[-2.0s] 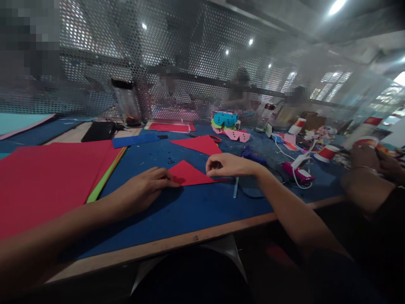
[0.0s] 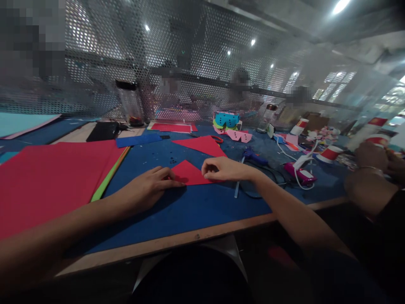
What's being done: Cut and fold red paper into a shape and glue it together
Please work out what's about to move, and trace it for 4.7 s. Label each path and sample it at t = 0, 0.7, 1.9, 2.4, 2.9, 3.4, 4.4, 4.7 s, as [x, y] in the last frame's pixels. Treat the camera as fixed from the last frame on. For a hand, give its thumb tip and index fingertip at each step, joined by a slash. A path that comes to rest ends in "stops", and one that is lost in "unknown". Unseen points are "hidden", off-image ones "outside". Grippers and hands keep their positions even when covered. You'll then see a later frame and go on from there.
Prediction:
left hand: [168, 184]/[186, 186] [185, 180]/[183, 183] [177, 182]/[176, 183] [176, 182]/[175, 184] [173, 182]/[172, 184] [165, 182]/[163, 186] [152, 184]/[150, 186] [148, 184]/[145, 187]
right hand: [208, 177]/[205, 177] [196, 181]/[195, 181] stops

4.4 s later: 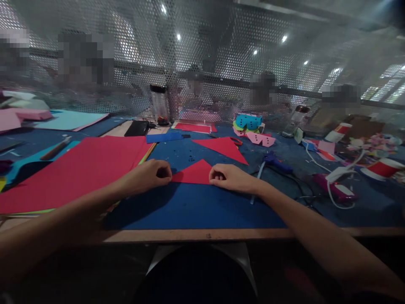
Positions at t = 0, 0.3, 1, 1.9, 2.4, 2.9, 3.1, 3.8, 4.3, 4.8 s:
left hand: [172, 178]/[170, 180] [168, 178]/[166, 180] [170, 176]/[169, 177] [182, 178]/[182, 182] stops

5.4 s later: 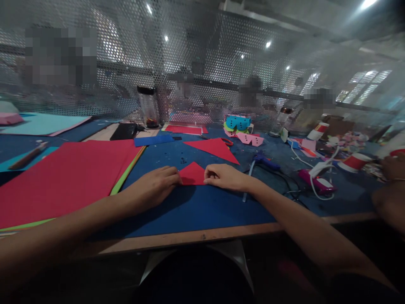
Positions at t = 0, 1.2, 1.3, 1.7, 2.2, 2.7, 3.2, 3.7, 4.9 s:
left hand: [177, 182]/[183, 186] [189, 182]/[199, 185] [189, 182]/[199, 185] [190, 182]/[198, 185] [190, 182]/[199, 184] [189, 182]/[198, 185] [189, 182]/[198, 184] [189, 182]/[194, 186] [190, 181]/[195, 186]
right hand: [205, 182]/[207, 181] [211, 182]/[212, 182] [211, 182]/[212, 182] [212, 182]/[213, 182] [212, 183]/[212, 182] [215, 183]/[214, 183] [219, 183]/[218, 182] [204, 182]/[204, 181] [209, 182]/[207, 182]

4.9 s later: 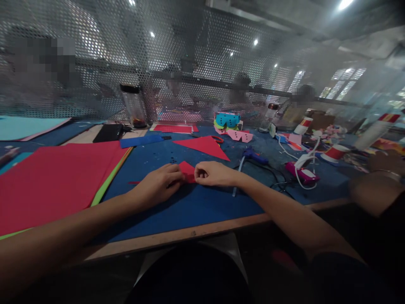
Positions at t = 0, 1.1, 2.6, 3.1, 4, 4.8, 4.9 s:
left hand: [180, 180]/[185, 185] [183, 181]/[187, 184] [185, 180]/[184, 182] [181, 180]/[179, 181] [169, 181]/[166, 184] [156, 182]/[153, 184] [154, 182]/[151, 185]
right hand: [199, 180]/[198, 180] [214, 179]/[209, 180] [199, 180]/[198, 180] stops

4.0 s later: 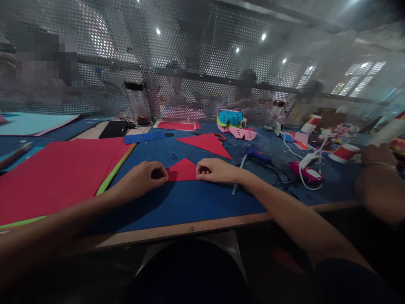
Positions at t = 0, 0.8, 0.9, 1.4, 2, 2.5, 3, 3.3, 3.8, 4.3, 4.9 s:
folded red paper triangle: [184, 171] [183, 171] [183, 171] [182, 171] [182, 171] [185, 151] [182, 145] [190, 153] [190, 153] [195, 171] [196, 165]
left hand: [169, 177]/[166, 180] [157, 178]/[154, 180] [155, 178]/[152, 180] [147, 178]/[144, 181] [154, 171]/[152, 173] [186, 166]/[187, 171] [186, 158]/[185, 166] [188, 161]/[188, 169] [183, 163]/[181, 161] [190, 169]/[187, 172] [187, 165]/[184, 169]
right hand: [199, 178]/[199, 177] [199, 178]/[200, 177] [199, 177]/[200, 177] [199, 177]/[200, 177] [197, 179]/[200, 177] [196, 163]/[199, 163] [191, 160]/[194, 159] [198, 147]/[201, 142] [205, 138]/[206, 139] [196, 150]/[206, 156] [201, 145]/[205, 150]

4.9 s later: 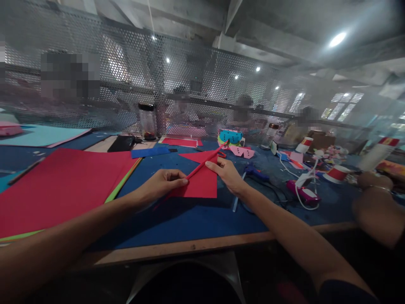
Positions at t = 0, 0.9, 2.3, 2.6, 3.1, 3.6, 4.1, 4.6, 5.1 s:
folded red paper triangle: [199, 181] [191, 169] [191, 177] [190, 178] [189, 179] [188, 180] [189, 176] stops
left hand: [192, 181]/[188, 185] [183, 171]/[182, 173] [185, 181]/[192, 175] [185, 181]/[191, 175] [191, 177]/[191, 170] [194, 179]/[190, 181] stops
right hand: [205, 162]/[208, 167] [200, 176]/[195, 170] [194, 176]/[197, 171] [194, 177]/[197, 170] [194, 177]/[197, 170] [193, 178]/[196, 171] [197, 169]/[202, 157] [194, 175]/[197, 179] [194, 174]/[197, 179]

